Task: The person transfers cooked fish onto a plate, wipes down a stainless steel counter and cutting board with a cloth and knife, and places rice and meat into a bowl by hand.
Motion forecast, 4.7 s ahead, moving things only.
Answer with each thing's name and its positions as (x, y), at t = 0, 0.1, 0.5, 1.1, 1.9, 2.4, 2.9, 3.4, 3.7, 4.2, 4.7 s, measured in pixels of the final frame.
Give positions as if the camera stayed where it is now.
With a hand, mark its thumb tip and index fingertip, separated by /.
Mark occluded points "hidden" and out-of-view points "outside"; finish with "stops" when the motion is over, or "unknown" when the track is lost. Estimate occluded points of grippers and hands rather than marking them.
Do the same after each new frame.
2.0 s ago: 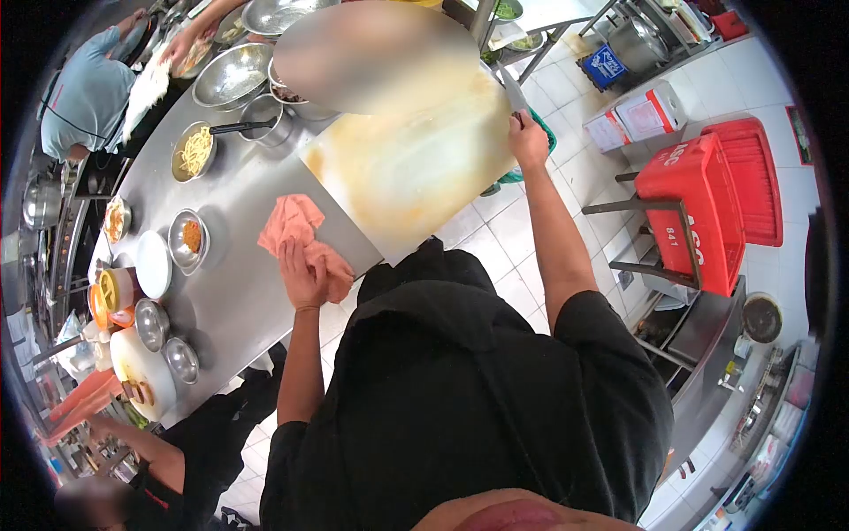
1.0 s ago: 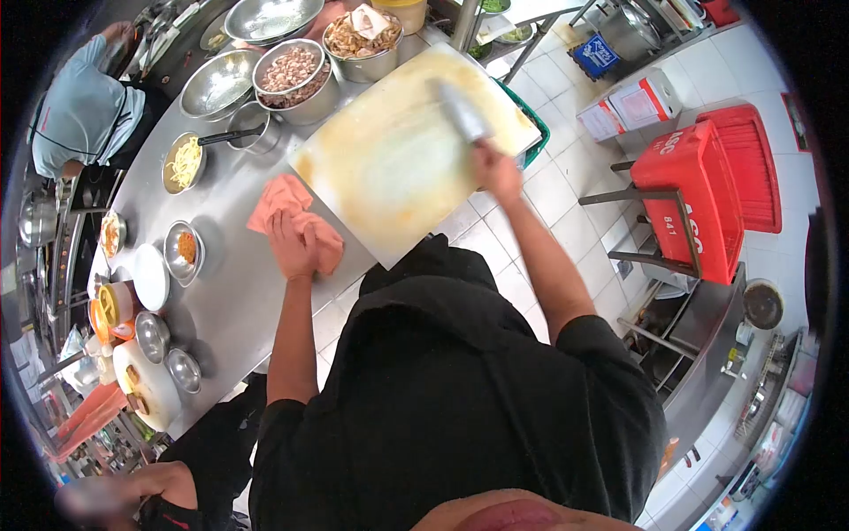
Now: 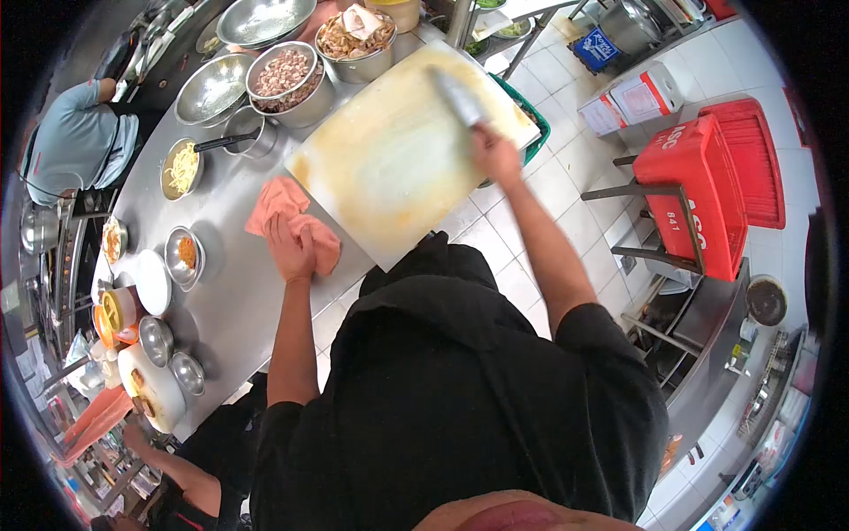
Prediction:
chef's knife with brown handle: (463, 105) (512, 90) (471, 93) (537, 89) (424, 116) (435, 121) stops
salmon-pink cleaning cloth: (292, 223) (292, 223) (293, 213) (291, 190) (304, 231) (361, 259) (492, 204) (588, 74) (613, 72) outside outside
left hand: (305, 227)/(284, 213) (305, 227)/(283, 213) (303, 213)/(284, 200) (303, 185)/(294, 167) (317, 242)/(308, 230) (370, 260)/(362, 245) (426, 240)/(411, 218) (430, 239)/(427, 232) (441, 261)/(441, 259) (490, 298)/(490, 297) (546, 243)/(543, 243)
right hand: (473, 139)/(473, 130) (510, 114)/(510, 107) (489, 126)/(490, 116) (534, 115)/(547, 101) (444, 156)/(443, 133) (408, 268)/(396, 238) (516, 172)/(493, 167) (603, 64)/(595, 62) (622, 51)/(613, 49) outside (510, 1)/outside

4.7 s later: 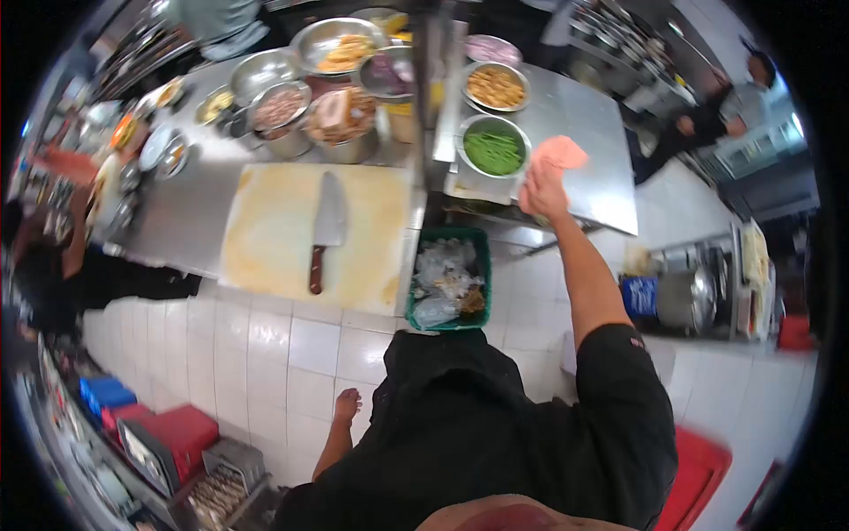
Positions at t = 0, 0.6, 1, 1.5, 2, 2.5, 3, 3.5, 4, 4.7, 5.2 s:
salmon-pink cleaning cloth: (549, 167) (552, 135) (545, 101) (538, 76) (600, 103) (629, 202) (640, 206) (575, 144) (612, 128) (615, 201) (571, 153)
left hand: (355, 392)/(357, 390) (391, 371)/(388, 368) (450, 354)/(443, 352) (458, 370)/(453, 370) (448, 377)/(443, 377) (427, 374)/(427, 373) (407, 373)/(407, 372) (423, 383)/(421, 382) (457, 397)/(452, 396) (404, 383)/(400, 378) (442, 402)/(439, 400)
right hand: (528, 180)/(532, 164) (536, 135)/(533, 122) (530, 98)/(527, 89) (525, 70)/(523, 62) (595, 94)/(597, 93) (628, 190)/(630, 195) (635, 209)/(637, 198) (566, 140)/(563, 130) (609, 116)/(607, 117) (611, 200)/(610, 190) (569, 150)/(565, 145)

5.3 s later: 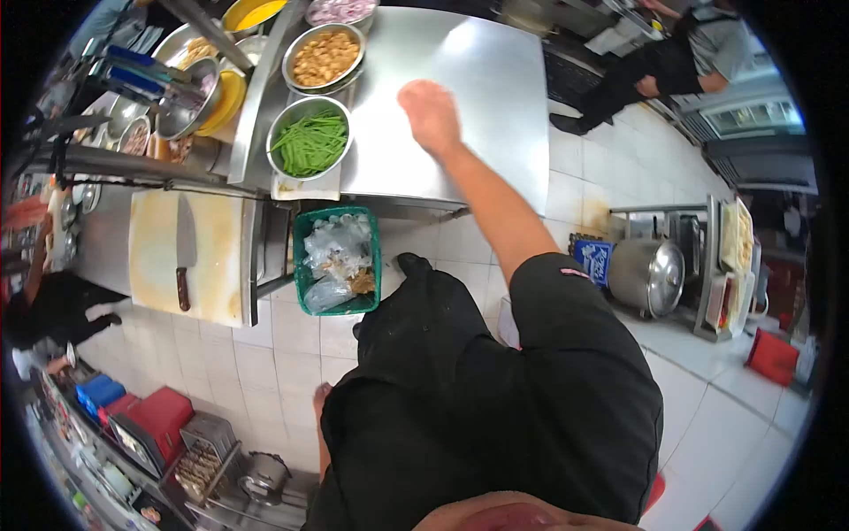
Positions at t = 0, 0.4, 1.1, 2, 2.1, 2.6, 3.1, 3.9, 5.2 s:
salmon-pink cleaning cloth: (424, 104) (543, 138) (378, 225) (234, 218) (228, 218) (161, 227) (123, 237) (130, 238) (130, 209)
small steel bowl of yellow strips: (109, 140) (109, 140) (109, 140) (109, 140) (109, 140) (109, 140) (109, 140) (111, 137) (138, 85)
left hand: (323, 384)/(324, 380) (327, 403)/(328, 400) (269, 430)/(269, 426) (241, 416)/(244, 413) (227, 409)/(230, 405) (191, 401)/(194, 398) (170, 396)/(173, 393) (122, 358)/(125, 356) (106, 301)/(108, 298)
right hand: (409, 102)/(405, 98) (537, 123)/(534, 129) (362, 215)/(348, 230) (204, 237)/(208, 225) (199, 242)/(202, 225) (138, 236)/(138, 232) (101, 248)/(99, 237) (108, 148)/(115, 146) (95, 225)/(94, 209)

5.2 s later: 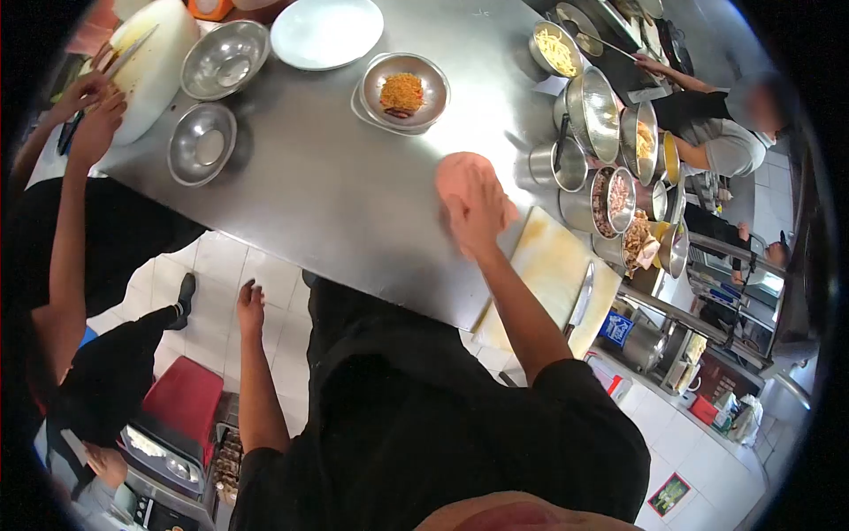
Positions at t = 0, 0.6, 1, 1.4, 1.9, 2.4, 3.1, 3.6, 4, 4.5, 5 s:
salmon-pink cleaning cloth: (471, 195) (485, 20) outside (498, 4) (499, 67) (462, 227) (308, 225) (299, 230) (382, 276) (435, 261) (430, 262)
left hand: (258, 289)/(255, 281) (307, 359)/(306, 356) (303, 344)/(301, 341) (302, 360)/(303, 359) (299, 367)/(300, 362) (259, 361)/(263, 359) (253, 357)/(258, 355) (257, 359)/(260, 355) (262, 364)/(265, 360) (244, 358)/(247, 355) (234, 360)/(237, 356)
right hand: (454, 199)/(467, 169) (452, 9)/outside outside outside (480, 60)/(501, 47) (434, 254)/(458, 228) (269, 289)/(253, 263) (274, 296)/(249, 278) (361, 335)/(335, 323) (401, 300)/(417, 279) unknown

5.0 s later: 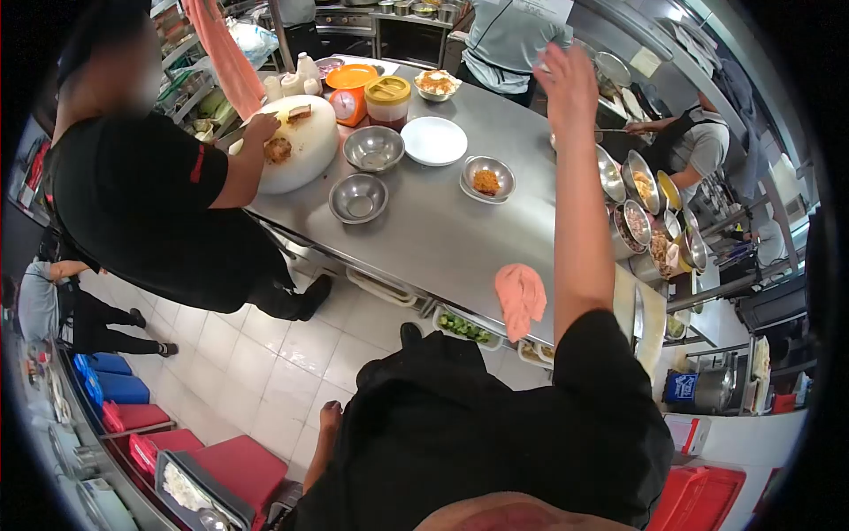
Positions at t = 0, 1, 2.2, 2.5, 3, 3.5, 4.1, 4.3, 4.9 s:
left hand: (336, 401)/(338, 400) (314, 340)/(313, 342) (286, 319)/(288, 320) (291, 318)/(294, 319) (284, 334)/(287, 337) (294, 346)/(295, 347) (280, 340)/(283, 340) (275, 328)/(278, 328) (287, 370)/(289, 370)
right hand: (573, 55)/(566, 49) (645, 77)/(617, 39) outside outside (486, 3)/(479, 1) outside outside outside outside

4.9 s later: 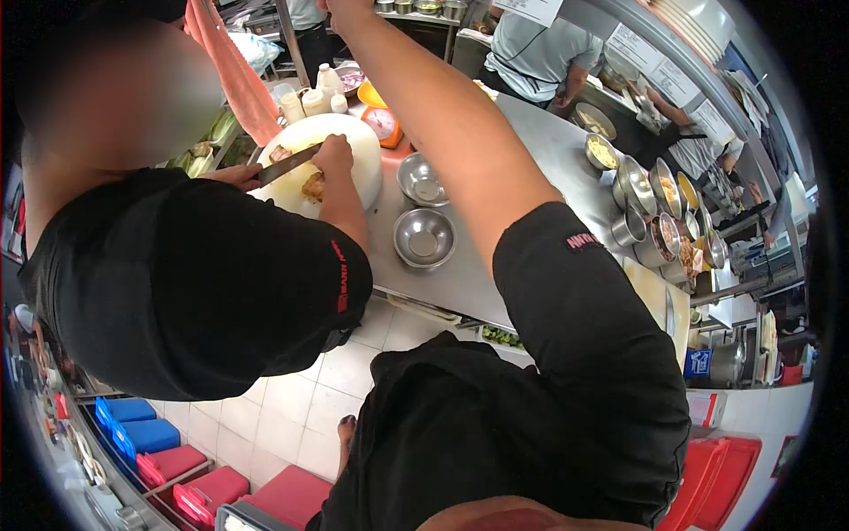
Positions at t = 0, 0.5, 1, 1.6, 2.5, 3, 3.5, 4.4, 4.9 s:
left hand: (354, 413)/(355, 412) (337, 397)/(339, 394) (331, 399)/(335, 400) (389, 490)/(390, 488) outside outside outside outside outside
right hand: outside outside (456, 236)/(451, 241) (432, 346)/(434, 346) outside outside outside outside outside

